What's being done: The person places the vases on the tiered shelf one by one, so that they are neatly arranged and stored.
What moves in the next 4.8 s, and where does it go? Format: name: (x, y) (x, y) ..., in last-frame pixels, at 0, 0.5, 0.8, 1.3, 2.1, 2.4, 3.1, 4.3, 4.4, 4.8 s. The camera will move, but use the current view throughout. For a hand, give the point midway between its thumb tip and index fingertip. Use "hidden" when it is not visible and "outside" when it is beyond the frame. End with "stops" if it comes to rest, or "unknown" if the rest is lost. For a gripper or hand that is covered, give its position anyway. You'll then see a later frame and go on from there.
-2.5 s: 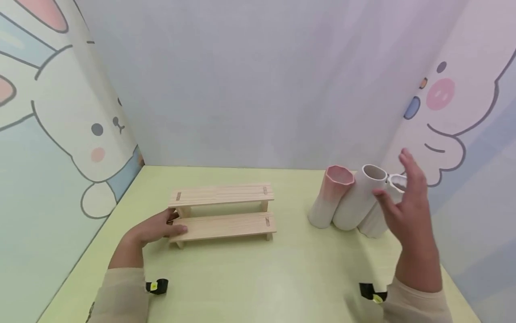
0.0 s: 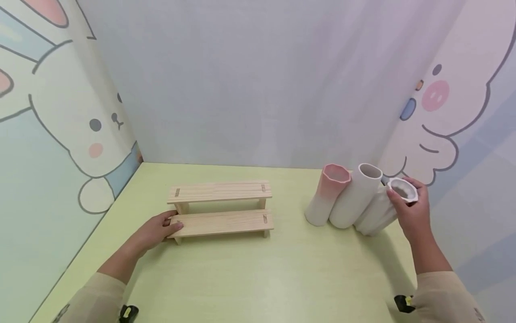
white ribbed vase: (383, 207) (384, 210) (386, 214) (385, 219) (369, 226) (359, 230) (346, 228) (311, 214) (309, 212) (300, 205)
right hand: (403, 187) (402, 187) (404, 189) (401, 193) (381, 201) (369, 205) (354, 202) (316, 188) (313, 186) (302, 178)

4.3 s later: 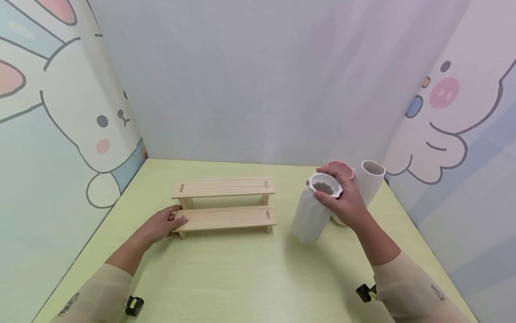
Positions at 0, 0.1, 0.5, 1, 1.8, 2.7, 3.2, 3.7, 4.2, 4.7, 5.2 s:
white ribbed vase: (314, 210) (311, 208) (302, 201) (291, 194) (272, 190) (252, 191) (243, 192) (231, 193) (219, 194) (208, 196) (200, 197)
right hand: (319, 184) (316, 182) (305, 174) (289, 166) (267, 161) (243, 162) (232, 163) (216, 164) (203, 166) (190, 168) (181, 170)

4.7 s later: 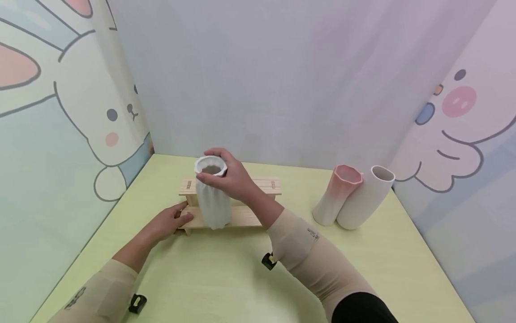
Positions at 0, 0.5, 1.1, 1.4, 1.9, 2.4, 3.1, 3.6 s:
white ribbed vase: (214, 194) (206, 195) (201, 195) stops
right hand: (200, 166) (190, 167) (183, 167) (182, 166) (182, 166) (182, 166) (196, 163) (237, 170)

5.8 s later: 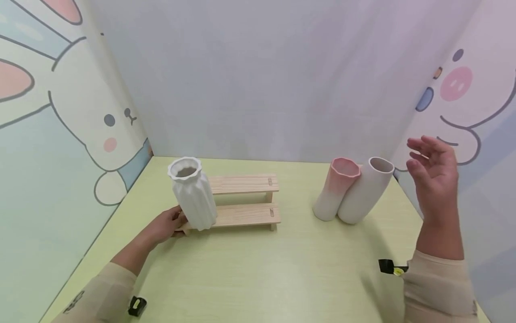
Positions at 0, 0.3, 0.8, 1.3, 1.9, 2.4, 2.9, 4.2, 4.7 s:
smooth white vase: (366, 192) (366, 192) (364, 191) (362, 192) (362, 192) (363, 194) (365, 196) (347, 209) (332, 206)
right hand: (423, 150) (404, 151) (379, 158) (377, 160) (377, 160) (381, 165) (383, 171) (359, 179) (342, 176)

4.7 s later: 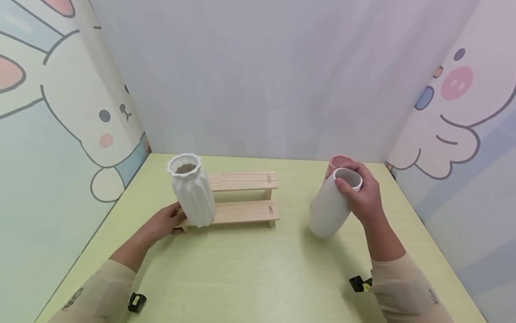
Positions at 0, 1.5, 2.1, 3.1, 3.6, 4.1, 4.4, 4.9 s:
smooth white vase: (332, 205) (290, 182) (279, 181) (263, 183) (260, 184) stops
right hand: (342, 174) (291, 149) (278, 147) (258, 150) (253, 151) stops

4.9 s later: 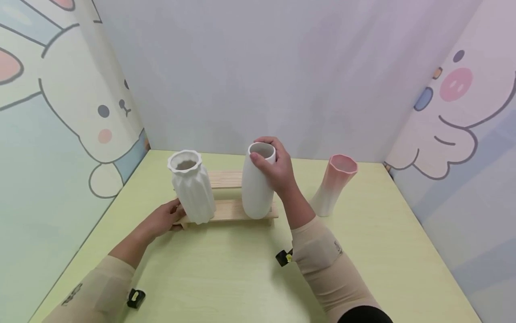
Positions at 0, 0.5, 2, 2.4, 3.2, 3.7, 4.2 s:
right hand: (254, 147) (254, 147) (279, 153) (323, 142) (346, 154) (344, 157) (342, 157)

